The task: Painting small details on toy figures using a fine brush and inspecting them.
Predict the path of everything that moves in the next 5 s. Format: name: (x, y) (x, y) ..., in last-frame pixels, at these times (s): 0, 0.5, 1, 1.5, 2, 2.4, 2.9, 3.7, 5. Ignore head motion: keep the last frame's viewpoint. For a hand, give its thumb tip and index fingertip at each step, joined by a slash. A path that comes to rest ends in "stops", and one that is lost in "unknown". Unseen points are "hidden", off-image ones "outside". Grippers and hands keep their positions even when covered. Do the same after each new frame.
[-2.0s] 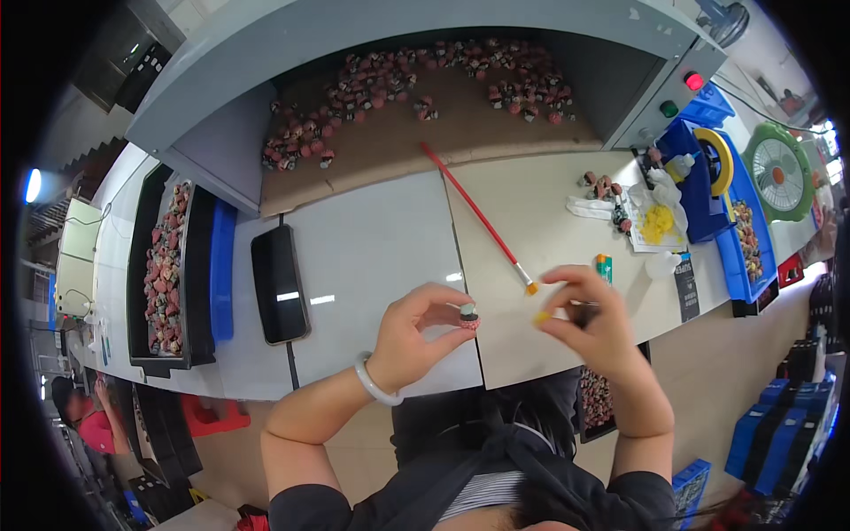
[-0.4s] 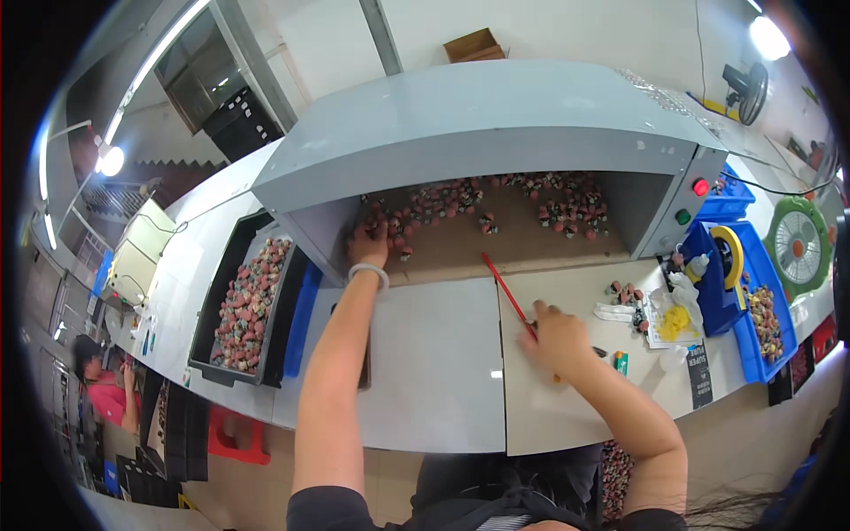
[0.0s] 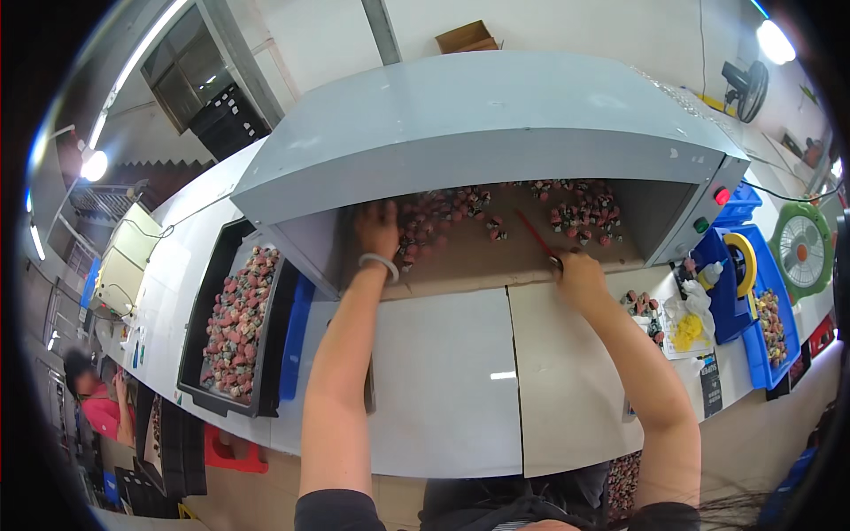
red-handled paintbrush: (550, 252) (549, 272) (547, 292) (545, 313) (546, 350) (598, 347) (567, 354) stops
slim dark metal hand tool: hidden hidden hidden hidden hidden hidden (591, 360) (556, 381) (565, 394)
heap of pink-haired toy figures: (425, 220) (429, 230) (468, 249) (492, 313) (495, 352) stops
pink-haired toy figure: hidden hidden hidden hidden hidden hidden hidden (451, 366) (516, 398)
left hand: (391, 206)/(377, 200) (388, 187)/(380, 181) (451, 200)/(459, 200) (497, 258)/(504, 266) (473, 278)/(486, 282) (416, 332)/(421, 309) (444, 367)/(446, 346) (449, 375)/(453, 360) (501, 395)/(516, 384)
right hand: (560, 270)/(554, 249) (507, 222)/(504, 217) (517, 245)/(507, 232) (548, 320)/(537, 298) (566, 369)/(549, 346) (607, 364)/(602, 335) (580, 361)/(574, 337) (536, 383)/(529, 376) (535, 399)/(537, 401)

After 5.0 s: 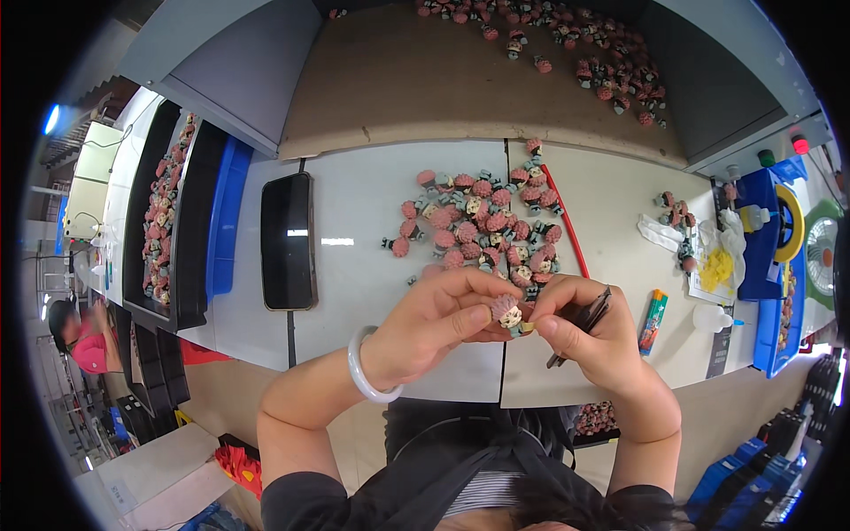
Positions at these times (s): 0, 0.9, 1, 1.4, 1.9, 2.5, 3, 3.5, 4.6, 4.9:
slim dark metal hand tool: (582, 325) (580, 324) (578, 324) (590, 319) (579, 332) (575, 332) (594, 303) (598, 305) (608, 315) (607, 317)
pink-haired toy figure: (509, 315) (507, 318) (505, 319) (506, 316) (508, 318) (510, 321) (502, 320) (494, 316) (483, 330) (490, 322)
small yellow wad: (527, 327) (532, 327) (531, 327) (540, 320) (519, 322) (529, 312) (538, 304) (541, 307) (550, 320) (550, 319)
left hand: (487, 309)/(511, 290) (482, 307)/(515, 291) (482, 307)/(514, 292) (481, 310)/(509, 285) (496, 324)/(513, 299) (495, 322)/(513, 300) (478, 310)/(501, 298) (493, 343)/(494, 294) (493, 358)/(471, 314) (499, 362)/(475, 304)
right hand: (537, 324)/(538, 323) (544, 321)/(544, 316) (546, 321)/(544, 316) (549, 315)/(549, 308) (527, 331)/(529, 323) (527, 335)/(534, 330) (547, 297)/(543, 296) (552, 303)/(545, 300) (561, 312)/(558, 308) (558, 317)/(556, 313)

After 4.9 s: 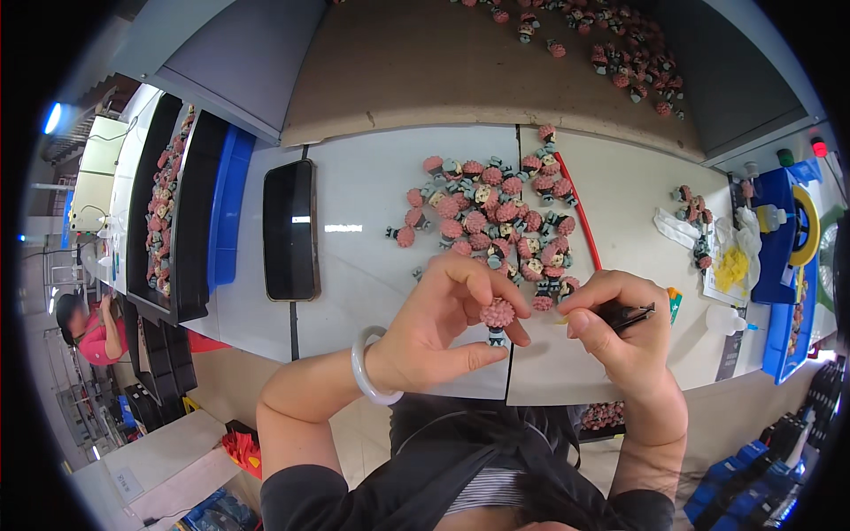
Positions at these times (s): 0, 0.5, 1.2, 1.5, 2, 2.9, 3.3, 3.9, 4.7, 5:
slim dark metal hand tool: (620, 319) (619, 321) (610, 320) (605, 337) (593, 386) (572, 373) (550, 417) (778, 478) outside outside
pink-haired toy figure: (497, 320) (495, 323) (492, 325) (493, 327) (517, 338) (507, 341) hidden hidden hidden hidden
pink-haired toy figure: (547, 135) (547, 135) (547, 135) (547, 135) (547, 135) (547, 135) (547, 135) (547, 135) (554, 111) (512, 255)
small yellow wad: (560, 319) (553, 319) (545, 317) (537, 316) (514, 351) (499, 347) hidden hidden hidden hidden
left hand: (505, 362)/(481, 301) (503, 352)/(509, 310) (504, 359)/(506, 312) (505, 360)/(507, 308) (515, 379)/(526, 318) (509, 383)/(522, 319) (494, 404)/(520, 337) (506, 309)/(524, 288) (541, 124)/(564, 114) (504, 287)/(520, 238)
right hand: (569, 317)/(567, 312) (561, 318)/(560, 310) (551, 319)/(552, 309) (547, 327)/(553, 317) (527, 361)/(528, 345) (528, 364)/(514, 348) (560, 402)/(550, 391) unknown

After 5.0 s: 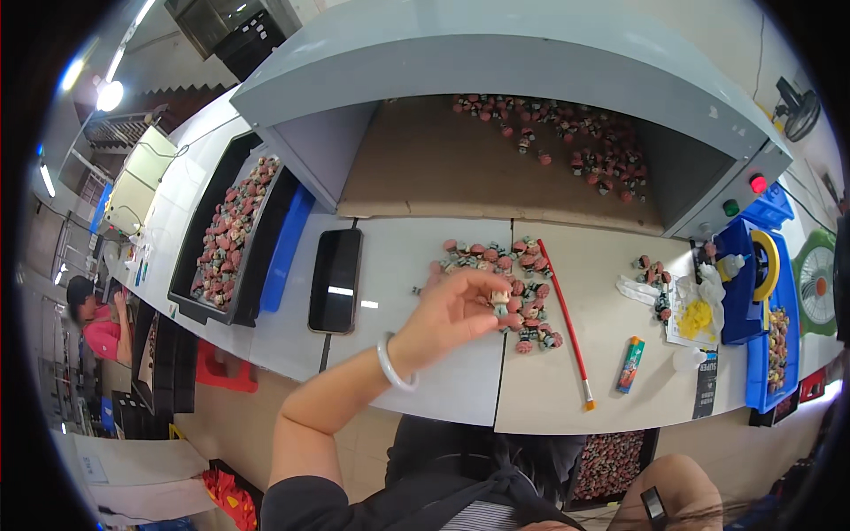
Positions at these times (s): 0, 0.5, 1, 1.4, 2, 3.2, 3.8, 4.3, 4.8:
slim dark metal hand tool: (655, 507) (633, 432) (539, 343) (523, 352) (527, 357) stops
pink-haired toy figure: (499, 303) (501, 329) (498, 339) (498, 350) (499, 363) stops
left hand: (493, 321)/(504, 288) (493, 352)/(498, 309) (486, 353)/(507, 315) (491, 372)/(493, 328) (489, 380)/(502, 340) (489, 378)/(495, 336) (490, 377)/(498, 336) stops
right hand: outside (694, 500)/(683, 471) (526, 351)/(531, 333) (505, 363)/(531, 350) (500, 372)/(529, 354) (499, 374)/(535, 354) (502, 373)/(535, 353) (499, 374)/(535, 355) (500, 383)/(534, 361)

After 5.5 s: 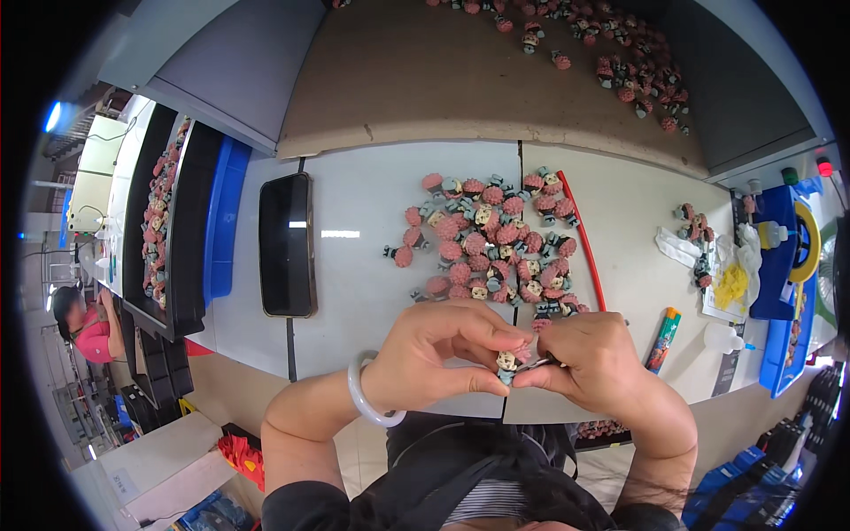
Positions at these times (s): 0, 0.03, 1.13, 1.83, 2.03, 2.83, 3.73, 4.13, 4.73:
right hand: (514, 396)/(555, 362) (514, 393)/(559, 360) (516, 378)/(565, 354) (512, 394)/(554, 361) (516, 380)/(571, 357) (515, 388)/(561, 360) (516, 376)/(567, 355) (516, 385)/(563, 360) (519, 377)/(566, 354)

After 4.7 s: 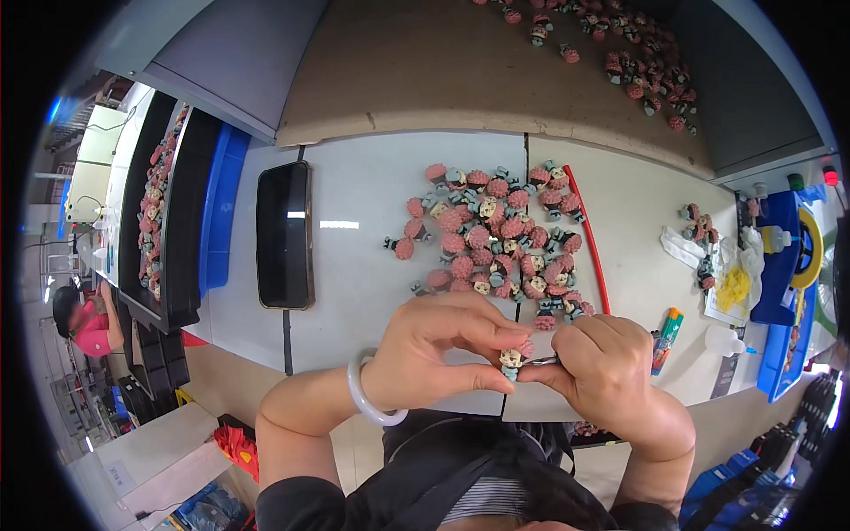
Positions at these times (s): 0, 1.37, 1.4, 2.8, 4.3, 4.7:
red-handled paintbrush: (599, 256) (723, 331) (722, 349) (713, 321) (585, 197) (585, 197)
slim dark metal hand tool: (549, 360) (732, 351) (736, 368) (647, 320) (562, 346) (551, 347)
pink-haired toy figure: (513, 360) (517, 316) (519, 317) (507, 339) (520, 348) (515, 348)
left hand: (501, 393)/(519, 346) (518, 340)/(518, 300) (518, 342)/(517, 302) (519, 362)/(504, 320) (517, 377)/(532, 328) (519, 379)/(535, 326)
right hand: (523, 376)/(571, 354) (693, 324)/(700, 320) (699, 342)/(704, 335) (602, 308)/(601, 306) (538, 355)/(565, 337) (531, 359)/(561, 343)

